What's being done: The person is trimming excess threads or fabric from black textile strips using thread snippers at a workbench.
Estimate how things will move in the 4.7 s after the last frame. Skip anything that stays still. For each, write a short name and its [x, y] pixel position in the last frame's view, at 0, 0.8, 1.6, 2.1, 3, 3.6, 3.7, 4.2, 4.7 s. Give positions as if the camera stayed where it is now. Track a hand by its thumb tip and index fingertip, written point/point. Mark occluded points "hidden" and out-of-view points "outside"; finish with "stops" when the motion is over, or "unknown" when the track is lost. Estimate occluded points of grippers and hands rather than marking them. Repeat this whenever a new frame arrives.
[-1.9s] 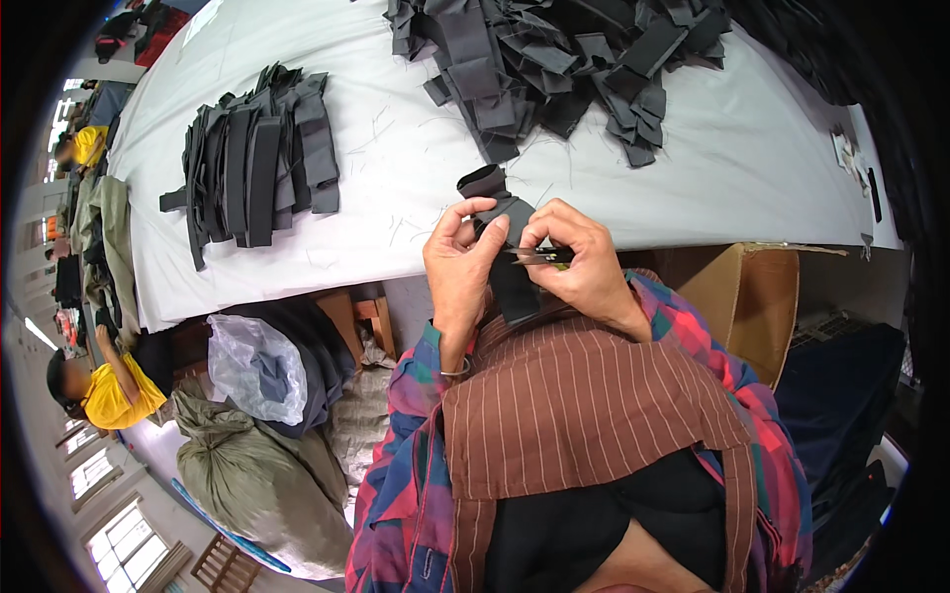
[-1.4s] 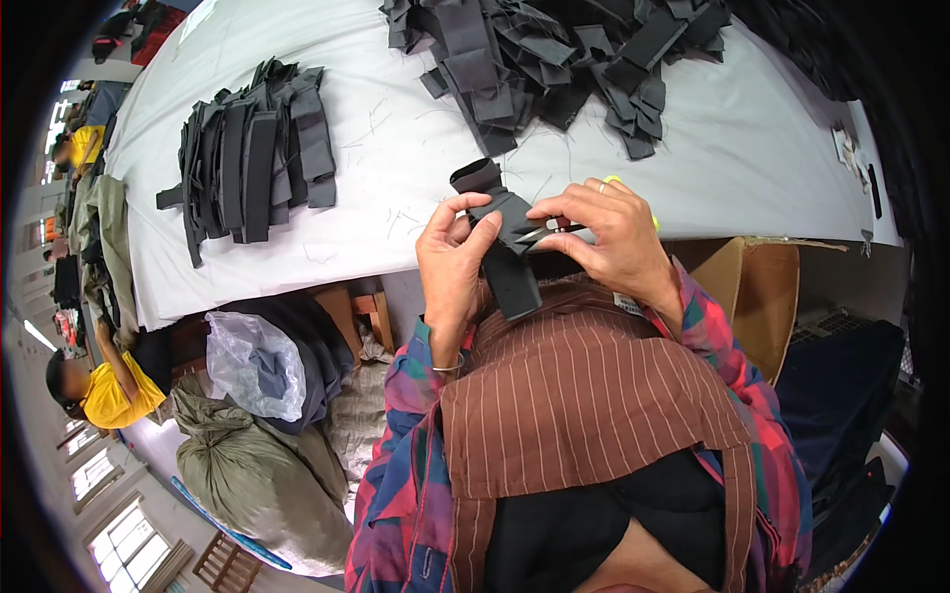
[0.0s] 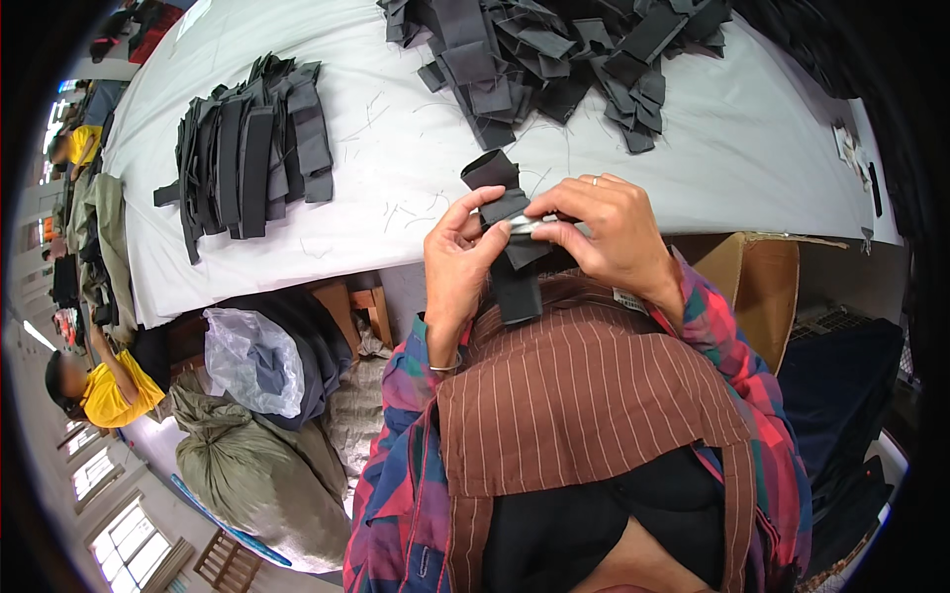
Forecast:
thread snippers with yellow-green cord: [537, 224] [537, 213] [572, 216] [559, 219] [574, 167] [565, 163] [565, 166] stops
black fabric strip: [509, 242] [521, 244] [509, 243] [510, 243] [525, 223] [520, 225] [519, 226] [533, 226] [528, 224]
left hand: [506, 225]/[499, 190] [519, 235]/[512, 188] [494, 235]/[499, 193] [494, 236]/[500, 197] [533, 251]/[496, 195] [506, 219]/[518, 238] [506, 214]/[517, 238] [522, 221]/[520, 248] [500, 211]/[501, 251]
right hand: [538, 236]/[541, 219] [535, 220]/[535, 205] [564, 220]/[561, 210] [556, 218]/[558, 210] [533, 170]/[542, 166] [532, 166]/[541, 177] [534, 172]/[541, 181] stops

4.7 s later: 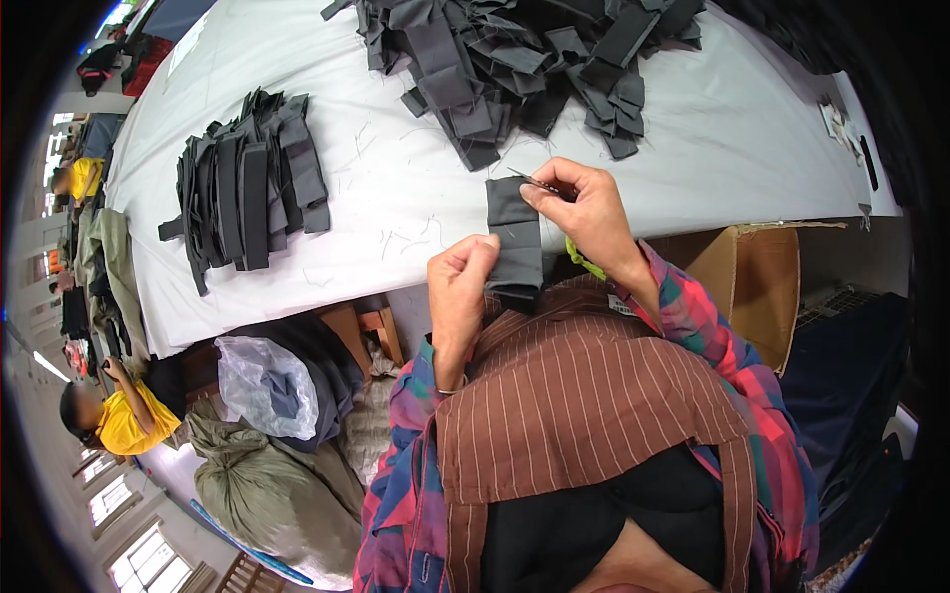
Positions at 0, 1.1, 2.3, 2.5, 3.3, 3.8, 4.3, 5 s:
thread snippers with yellow-green cord: [546, 188] [562, 265] [548, 257] [556, 272] [559, 275] [562, 225] [555, 284] [574, 229]
black fabric strip: [515, 242] [524, 285] [542, 309] [542, 311] [544, 312] [539, 281] [519, 262] [513, 266]
left hand: [487, 231]/[492, 269] [500, 285]/[519, 255] [524, 284]/[526, 292] [513, 275]/[522, 294] [520, 271]/[520, 298] [535, 268]/[535, 250] [502, 247]/[507, 228] [487, 239]/[492, 238]
right hand: [523, 194]/[531, 197] [543, 284]/[538, 271] [537, 262]/[536, 248] [558, 281]/[554, 253] [569, 293]/[549, 286] [539, 243]/[542, 243] [555, 273]/[531, 261] [574, 239]/[565, 212]

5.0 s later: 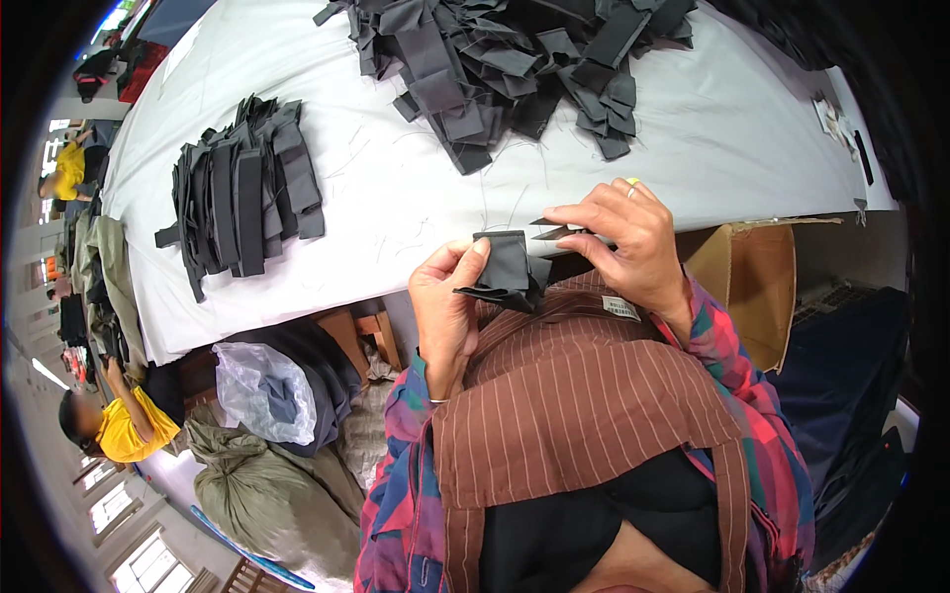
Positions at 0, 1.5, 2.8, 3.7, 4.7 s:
thread snippers with yellow-green cord: [567, 230] [536, 267] [524, 290] [540, 236] [522, 239]
black fabric strip: [506, 268] [481, 236] [494, 217] [486, 226] [505, 229]
left hand: [480, 241]/[486, 240] [493, 268]/[462, 266] [481, 251]/[474, 230] [477, 253]/[467, 247] [501, 264]/[487, 252]
right hand: [567, 240]/[557, 214] [536, 274]/[540, 258] [539, 279]/[512, 272] [534, 244]/[539, 227] [517, 246]/[520, 227]

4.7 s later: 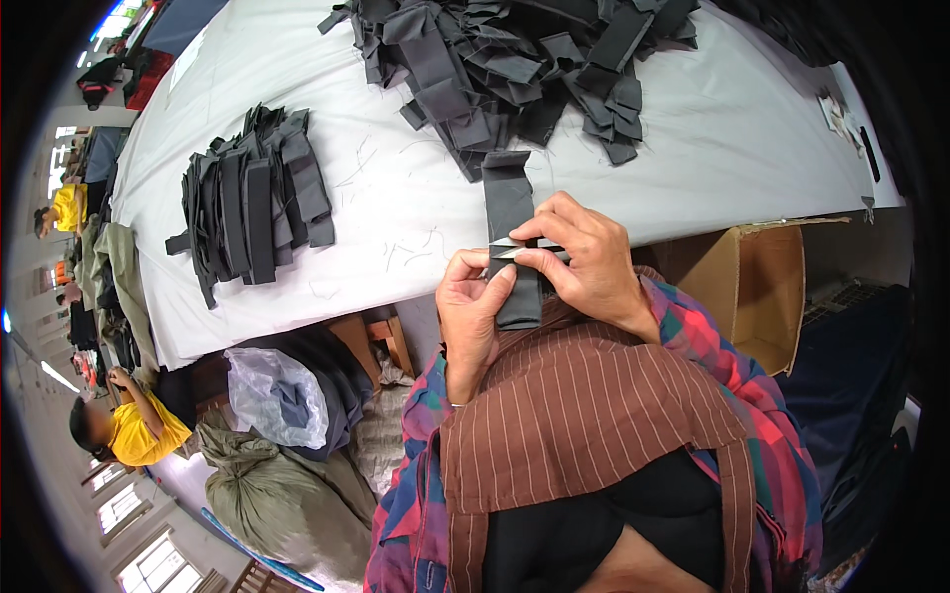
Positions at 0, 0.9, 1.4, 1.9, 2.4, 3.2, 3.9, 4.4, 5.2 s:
thread snippers with yellow-green cord: [528, 248] [585, 203] [548, 251] [548, 291] [565, 263] [544, 282] [540, 283] [569, 244] [541, 208]
black fabric strip: [512, 237] [503, 233] [502, 242] [480, 269] [473, 267] [469, 272] [478, 272] [474, 257] [502, 244]
left hand: [508, 272]/[495, 261] [514, 284]/[495, 273] [523, 299]/[506, 245] [511, 303]/[486, 301] [507, 286]/[479, 292] [509, 286]/[482, 288] [470, 289]/[470, 253] [466, 278]/[486, 245] [509, 264]/[500, 245]
right hand: [524, 254]/[527, 236] [557, 212]/[551, 200] [528, 257]/[530, 252] [569, 293]/[540, 280] [566, 276]/[562, 247] [546, 294]/[556, 281] [540, 294]/[542, 272] [542, 263]/[532, 234] [531, 233]/[531, 187]

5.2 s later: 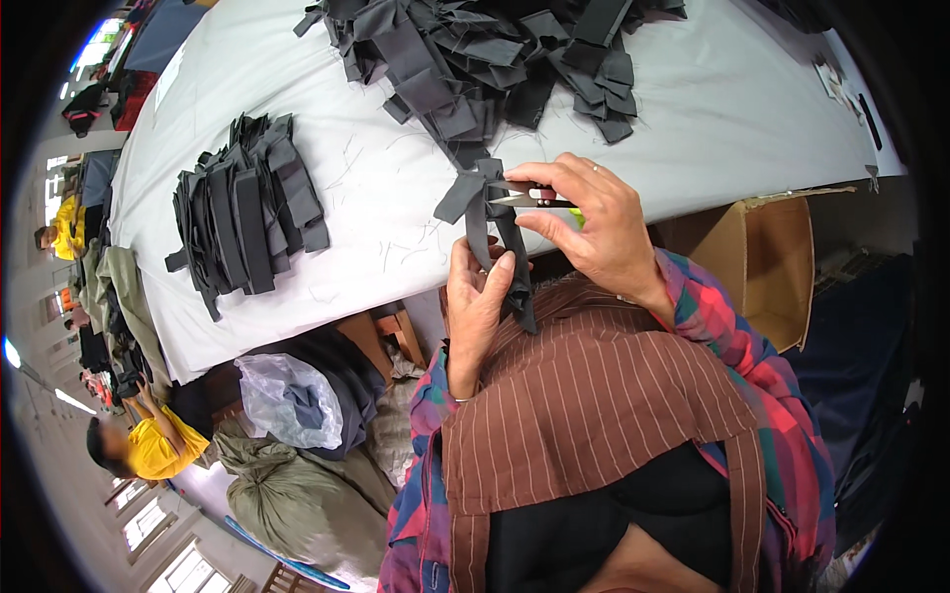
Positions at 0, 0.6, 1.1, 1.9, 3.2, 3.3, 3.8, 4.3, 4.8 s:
thread snippers with yellow-green cord: [533, 196] [566, 170] [566, 210] [553, 220] [539, 232] [538, 232] [541, 233] [577, 148] [552, 197]
black fabric strip: [497, 234] [518, 228] [514, 235] [498, 240] [495, 219] [493, 220] [494, 219] [401, 283] [222, 269]
left hand: [506, 254]/[496, 235] [533, 270]/[507, 257] [531, 269]/[501, 257] [474, 248]/[477, 220] [507, 227]/[508, 207] [506, 227]/[507, 208] [507, 225]/[509, 205] [401, 305]/[399, 272] [238, 256]/[218, 262]
right hand: [525, 222]/[520, 174] [537, 179]/[550, 170] [549, 216]/[566, 208] [521, 247]/[526, 244] [548, 239]/[544, 225] [548, 239]/[544, 225] [552, 236]/[548, 227] [592, 157]/[560, 130] [485, 272]/[462, 271]

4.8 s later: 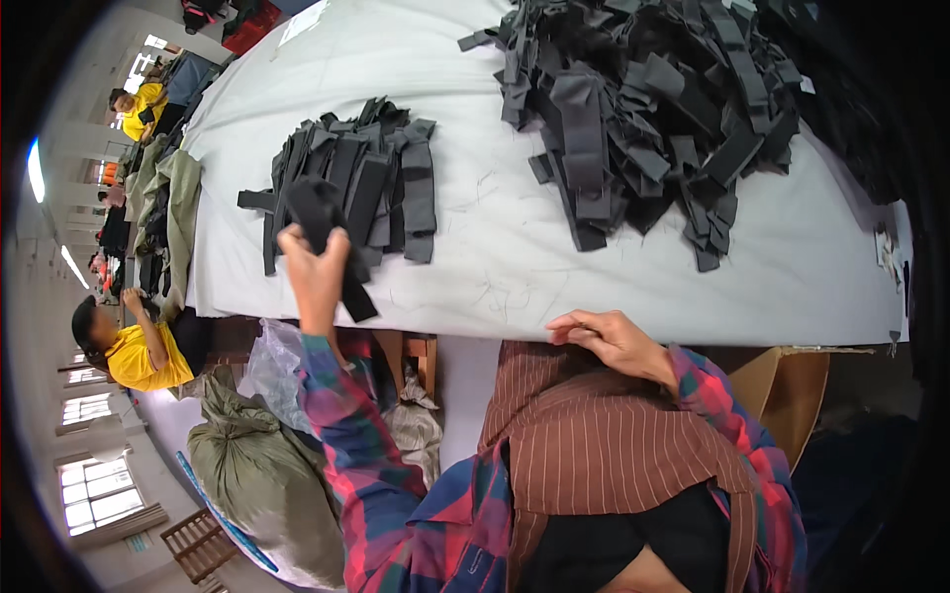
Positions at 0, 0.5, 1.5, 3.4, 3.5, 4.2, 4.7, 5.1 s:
thread snippers with yellow-green cord: [639, 299] [601, 337] [637, 218] [631, 269] [631, 267] [644, 264] [654, 265] [635, 314]
black fabric strip: [327, 237] [308, 172] [297, 186] stops
black fabric strip: [583, 156] [583, 156] [566, 234] [568, 331] [567, 332] [577, 332] [584, 332] [572, 311]
left hand: [337, 230]/[310, 225] [336, 139]/[303, 128] [565, 234]/[551, 203] [532, 297]/[593, 290] [530, 296]/[592, 290] unknown
right hand: [567, 344]/[546, 336] [595, 339]/[579, 328] [640, 228]/[638, 200] [627, 273]/[629, 258] [630, 270]/[632, 255] [637, 266]/[635, 255] [647, 264]/[648, 254] [617, 322]/[621, 290]

